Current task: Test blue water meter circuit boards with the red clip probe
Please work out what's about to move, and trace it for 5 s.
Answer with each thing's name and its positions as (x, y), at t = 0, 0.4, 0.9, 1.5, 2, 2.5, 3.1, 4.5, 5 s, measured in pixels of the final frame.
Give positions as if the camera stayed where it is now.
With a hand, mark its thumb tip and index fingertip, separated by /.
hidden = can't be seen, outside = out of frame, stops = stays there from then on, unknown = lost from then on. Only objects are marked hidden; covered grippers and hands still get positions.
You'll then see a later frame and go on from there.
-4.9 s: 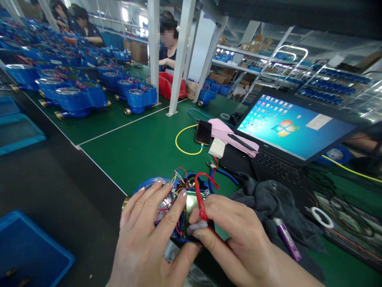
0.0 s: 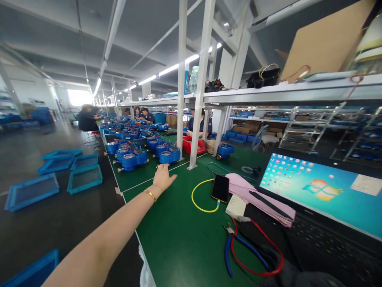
blue water meter: (169, 155) (170, 154) (173, 173) outside outside outside outside outside outside
blue-handled cutting pliers: (235, 241) (235, 241) (235, 241) (235, 241) (235, 241) (245, 234) (288, 205) (294, 274) (294, 274)
left hand: (175, 174)/(169, 165) (171, 156)/(165, 151) (170, 180)/(165, 171) outside/(180, 276) (190, 282)/(201, 280) outside/(207, 281) (207, 279)/(210, 264) (204, 272)/(210, 248) unknown

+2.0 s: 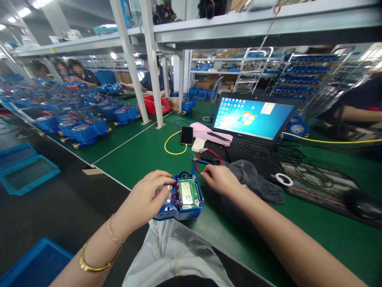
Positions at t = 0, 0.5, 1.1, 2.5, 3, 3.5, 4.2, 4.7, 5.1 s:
blue water meter: (178, 199) (178, 200) (186, 196) (186, 195) (195, 196) (187, 194) (175, 200) (171, 201) (175, 203)
blue-handled cutting pliers: (198, 162) (203, 160) (225, 127) (224, 161) stops
left hand: (169, 187)/(176, 185) (172, 188)/(179, 183) (177, 177)/(180, 174) (177, 180)/(179, 169) unknown
right hand: (203, 173)/(205, 176) (205, 160)/(206, 165) (237, 130)/(228, 133) (182, 175)/(181, 157) (184, 178)/(180, 159) (188, 178)/(184, 160) (195, 191)/(183, 167) (194, 199)/(184, 173) (205, 213)/(190, 180)

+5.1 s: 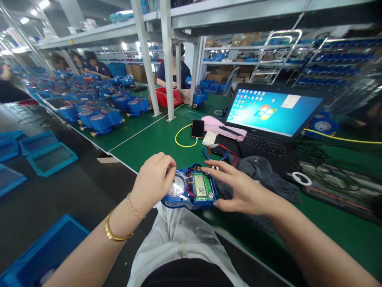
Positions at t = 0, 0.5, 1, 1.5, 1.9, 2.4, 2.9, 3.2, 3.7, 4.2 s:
blue-handled cutting pliers: (212, 160) (213, 156) (250, 131) (184, 205) (184, 197) (188, 193) (191, 191) (190, 190) (213, 141) (191, 157)
left hand: (173, 169)/(174, 171) (169, 171)/(168, 177) (166, 175)/(167, 180) (170, 176)/(171, 183) (170, 178)/(171, 184) (171, 177)/(172, 183) (173, 179)/(176, 182) (173, 181)/(176, 184) (164, 182)/(166, 186) (126, 187)/(130, 192)
right hand: (216, 202)/(202, 170) (229, 160)/(221, 158) (260, 136)/(253, 150) (198, 205)/(198, 225) (191, 199)/(196, 217) (195, 198)/(201, 215) (194, 196)/(202, 215) (193, 193)/(199, 211) (209, 148)/(207, 157) (210, 140)/(209, 140)

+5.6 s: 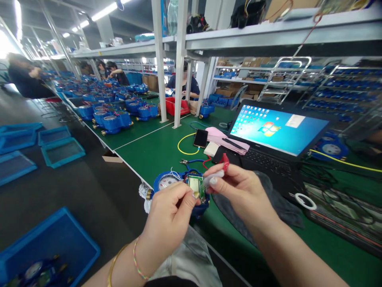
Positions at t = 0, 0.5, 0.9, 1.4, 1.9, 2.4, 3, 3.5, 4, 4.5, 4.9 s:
blue water meter: (179, 192) (185, 193) stops
red clip probe with cable: (216, 175) (200, 185) (200, 187) (197, 187) (196, 187) (196, 189) (195, 190) (194, 188) stops
left hand: (193, 191)/(195, 209) (195, 211)/(183, 173) (193, 209)/(188, 178) (193, 209)/(189, 179) (193, 208)/(189, 178) (192, 207)/(189, 179) (189, 206)/(189, 179) (193, 207)/(189, 178) (195, 205)/(189, 178) stops
right hand: (210, 179)/(209, 175) (198, 193)/(197, 190) (198, 195)/(197, 192) (196, 196)/(195, 192) (196, 196)/(194, 193) (196, 199)/(192, 195) (194, 198)/(190, 197) (195, 194)/(193, 196) (195, 192)/(193, 191) stops

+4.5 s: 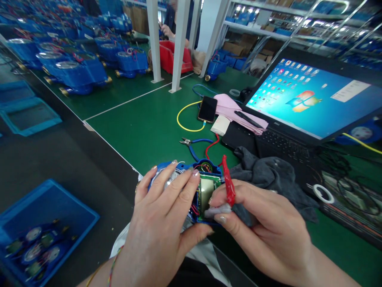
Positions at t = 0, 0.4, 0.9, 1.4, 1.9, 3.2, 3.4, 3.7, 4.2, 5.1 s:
blue water meter: (190, 193) (190, 193) (190, 193) (189, 192) (187, 192) (188, 193) (188, 192) (188, 191) (187, 191) (181, 196)
red clip probe with cable: (221, 209) (221, 212) (220, 215) (220, 211) (219, 208) (224, 211) (224, 214) (224, 220) (218, 211) (248, 211)
left hand: (212, 222)/(200, 180) (211, 221)/(200, 181) (213, 219)/(201, 180) (213, 218)/(201, 179) (205, 221)/(199, 179) (208, 220)/(199, 178) (208, 219)/(199, 178) (206, 216)/(199, 178) (204, 218)/(200, 179) (244, 252)/(215, 218)
right hand: (216, 211)/(213, 210) (219, 217)/(213, 215) (217, 219)/(209, 217) (217, 215)/(211, 213) (215, 212)/(209, 212) (220, 215)/(215, 216) (219, 219)/(214, 219) (218, 223)/(210, 219) (213, 215)/(210, 217) (245, 229)/(244, 214)

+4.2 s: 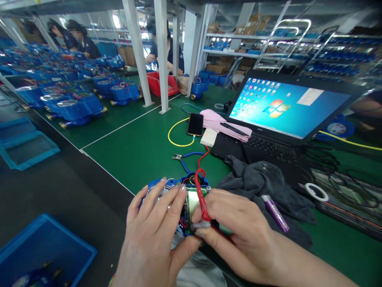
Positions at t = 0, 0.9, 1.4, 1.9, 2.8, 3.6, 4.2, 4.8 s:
blue water meter: (178, 207) (173, 213) (173, 213) (173, 213) (173, 213) (180, 213) stops
red clip probe with cable: (202, 223) (221, 219) (216, 219) (225, 223) (223, 206) (210, 231) (209, 234) (207, 238)
left hand: (195, 233)/(186, 194) (217, 259)/(197, 230) (199, 230)/(193, 239) (195, 244)/(193, 252) (45, 251)/(47, 264) (196, 245)/(185, 199) (195, 239)/(186, 197) (194, 236)/(186, 197)
right hand: (198, 228)/(195, 230) (219, 236)/(219, 222) unknown

